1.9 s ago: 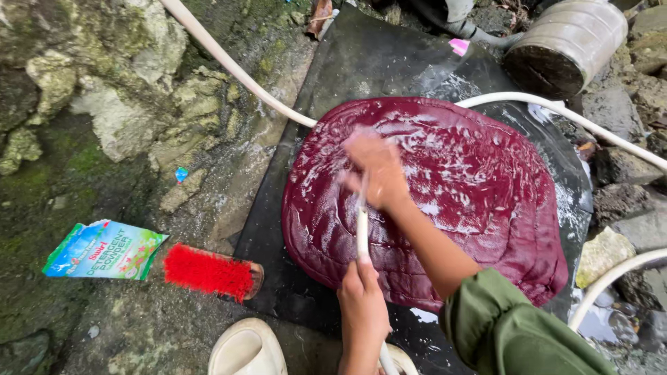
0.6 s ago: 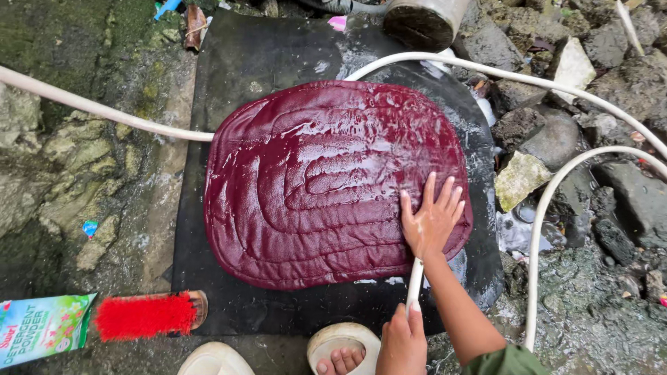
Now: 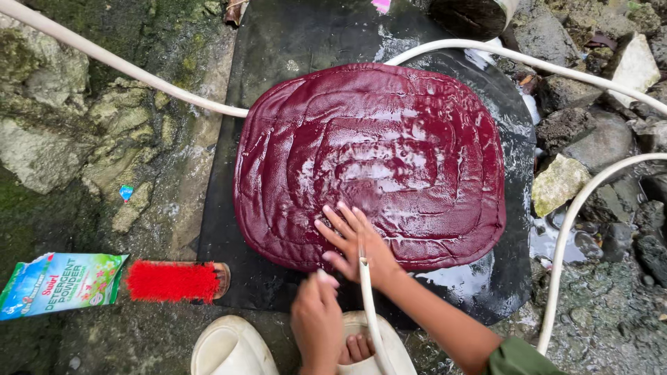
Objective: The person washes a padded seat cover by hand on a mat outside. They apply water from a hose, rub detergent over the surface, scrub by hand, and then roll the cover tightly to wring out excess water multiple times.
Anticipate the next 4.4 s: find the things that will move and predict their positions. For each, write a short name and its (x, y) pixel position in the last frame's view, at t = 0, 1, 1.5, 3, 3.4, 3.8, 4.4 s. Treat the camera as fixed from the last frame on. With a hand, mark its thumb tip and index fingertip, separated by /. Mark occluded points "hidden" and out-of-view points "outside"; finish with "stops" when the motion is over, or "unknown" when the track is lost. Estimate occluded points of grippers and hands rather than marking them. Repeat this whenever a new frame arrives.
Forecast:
maroon padded seat cover with black polka-dot side: (369, 167) (369, 167) (361, 163) (356, 149) (358, 147) (362, 155) (363, 209)
left hand: (324, 277)/(330, 280) (322, 211)/(294, 191) (324, 202)/(305, 189) (333, 210)/(330, 210) (331, 238)/(333, 221) (327, 237)/(317, 210) (329, 253)/(316, 258)
right hand: (327, 250)/(321, 218) (404, 191)/(421, 167) (404, 192)/(420, 166) (384, 226)/(385, 214) (385, 232)/(390, 209) (402, 235)/(399, 215) (404, 257)/(409, 258)

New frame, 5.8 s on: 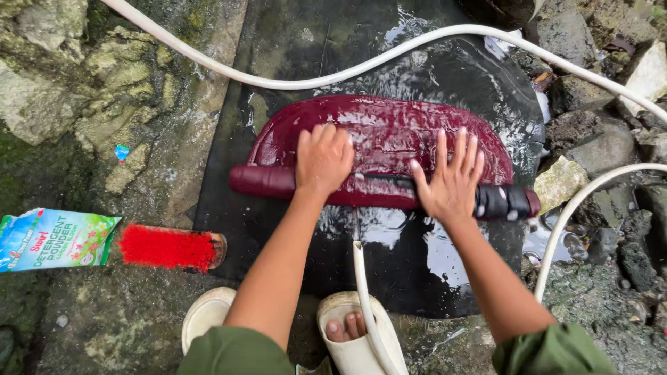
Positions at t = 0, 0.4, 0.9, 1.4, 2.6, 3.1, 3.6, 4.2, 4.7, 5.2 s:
maroon padded seat cover with black polka-dot side: (384, 161) (384, 158) (383, 145) (389, 209) (382, 199) (377, 195) (381, 197) (383, 197) (381, 200) (373, 197)
white water hose: (362, 281) (362, 281) (362, 281) (362, 281) (371, 298) stops
left hand: (352, 142)/(344, 142) (347, 175)/(328, 161) (339, 152)/(321, 156) (340, 203)/(326, 193) (340, 166)/(324, 173) (346, 184)/(327, 187) (336, 187)/(318, 194) (331, 183)/(312, 196) (371, 211)/(361, 188) (311, 187)/(294, 184)
right hand: (415, 163)/(443, 134) (425, 162)/(434, 158) (440, 154)/(448, 156) (442, 207)/(457, 180) (369, 311)/(377, 315) (438, 198)/(441, 190) (344, 213)/(349, 190) (349, 201)/(352, 188) (464, 186)/(462, 186) (457, 187)/(460, 175)

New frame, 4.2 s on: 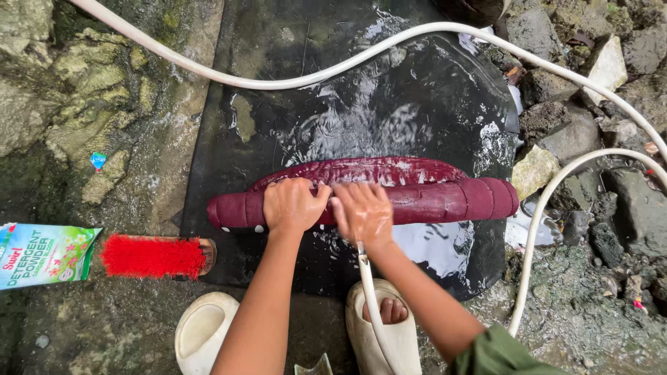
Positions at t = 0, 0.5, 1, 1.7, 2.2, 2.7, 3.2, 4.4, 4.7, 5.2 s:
maroon padded seat cover with black polka-dot side: (375, 193) (373, 195) (366, 193) (366, 173) stops
white water hose: (369, 292) (369, 292) (369, 292) (369, 292) (375, 301) (449, 247) (477, 239) (314, 245) (367, 236) (359, 270)
left hand: (322, 182)/(303, 196) (364, 207)/(353, 185) (302, 187)/(284, 185) (358, 167)/(342, 159) (360, 172)/(338, 167) stops
right hand: (342, 198)/(344, 185) (452, 177)/(450, 177) (446, 179)/(448, 166) (397, 143)/(401, 130) (375, 318)/(372, 325) (450, 257)/(432, 265) (475, 248)/(453, 256) (316, 263)/(328, 286) (358, 253)/(364, 274) (390, 243)/(386, 252)

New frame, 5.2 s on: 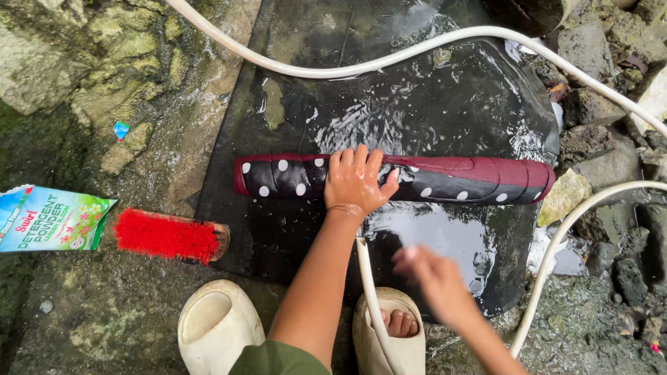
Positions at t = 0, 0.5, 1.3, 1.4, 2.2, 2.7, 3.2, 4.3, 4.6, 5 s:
maroon padded seat cover with black polka-dot side: (396, 178) (397, 173) (352, 205) (339, 212) (334, 201) (338, 202) (343, 203) (321, 208) (333, 212) (327, 218)
white water hose: (368, 281) (368, 281) (368, 281) (368, 281) (368, 281) (368, 281) (358, 264) (389, 266) (356, 265) (315, 265)
left hand: (395, 172)/(374, 161) (401, 170)/(381, 150) (351, 210)/(332, 181) (334, 215)/(320, 185) (446, 226)/(437, 203) (441, 222)/(439, 201) (389, 265)/(391, 295) (412, 268)/(398, 299) (371, 262)/(366, 289) (316, 258)/(318, 287)
right hand: (415, 249)/(407, 257) (484, 148)/(492, 153) (440, 210)/(446, 203) (424, 219)/(430, 202) (446, 220)/(452, 200) (450, 211)/(450, 202) (451, 220)/(458, 200) (409, 212)/(422, 210) (416, 216)/(426, 205) (302, 237)/(330, 166)

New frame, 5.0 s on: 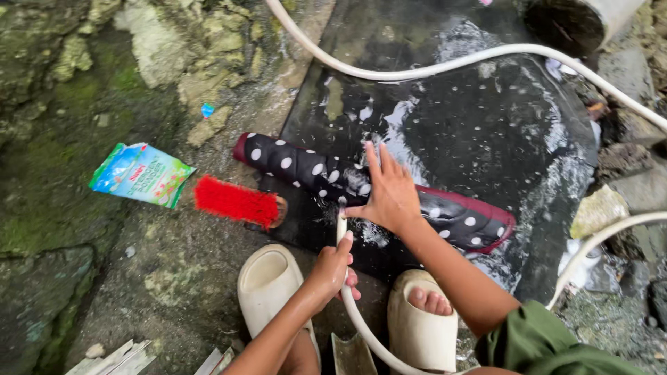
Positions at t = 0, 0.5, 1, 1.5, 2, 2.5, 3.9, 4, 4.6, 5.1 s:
maroon padded seat cover with black polka-dot side: (365, 192) (358, 189) (365, 177) (363, 173) (358, 173) (364, 177) (362, 189) (367, 188) (348, 190) (354, 191)
white water hose: (343, 250) (333, 246) (305, 248) (301, 244) (301, 243) (301, 245) (331, 243) (334, 243) (355, 246) (380, 245)
left hand: (349, 231)/(349, 260) (335, 226)/(342, 254) (300, 234)/(319, 255) (295, 233)/(315, 252) (294, 233)/(316, 252) (296, 236)/(318, 254) (331, 231)/(345, 258) (335, 233)/(349, 263) (357, 235)/(364, 266) (389, 231)/(391, 262)
right hand: (340, 207)/(373, 146) (318, 205)/(338, 149) (289, 184)/(307, 138) (259, 164)/(267, 136) (234, 165)/(249, 141) (243, 168)/(260, 135) (295, 195)/(304, 151) (303, 205)/(308, 144) (322, 214)/(336, 152) (346, 215)/(358, 171)

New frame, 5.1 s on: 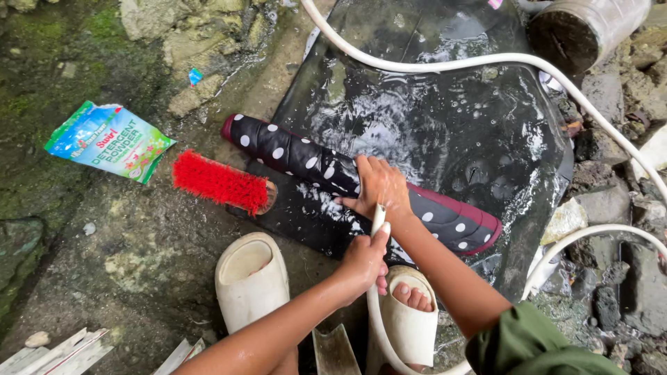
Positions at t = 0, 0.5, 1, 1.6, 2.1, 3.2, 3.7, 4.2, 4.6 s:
white water hose: (375, 240) (385, 238) (399, 250) (415, 249) (409, 250) (269, 228) (312, 225) (434, 267) (465, 290)
left hand: (386, 226)/(384, 258) (397, 229)/(389, 260) (408, 248)/(395, 278) (422, 252)/(407, 281) (416, 253)/(399, 276) (266, 202)/(284, 223) (297, 179)/(314, 188) (346, 207)/(338, 203) (386, 236)/(382, 221)
right hand: (342, 205)/(361, 160) (358, 209)/(392, 179) (390, 229)/(416, 190) (425, 243)/(450, 199) (469, 223)/(476, 209) (310, 163)/(318, 141) (320, 272)/(327, 228) (447, 302)/(436, 279) (468, 329)/(457, 305)

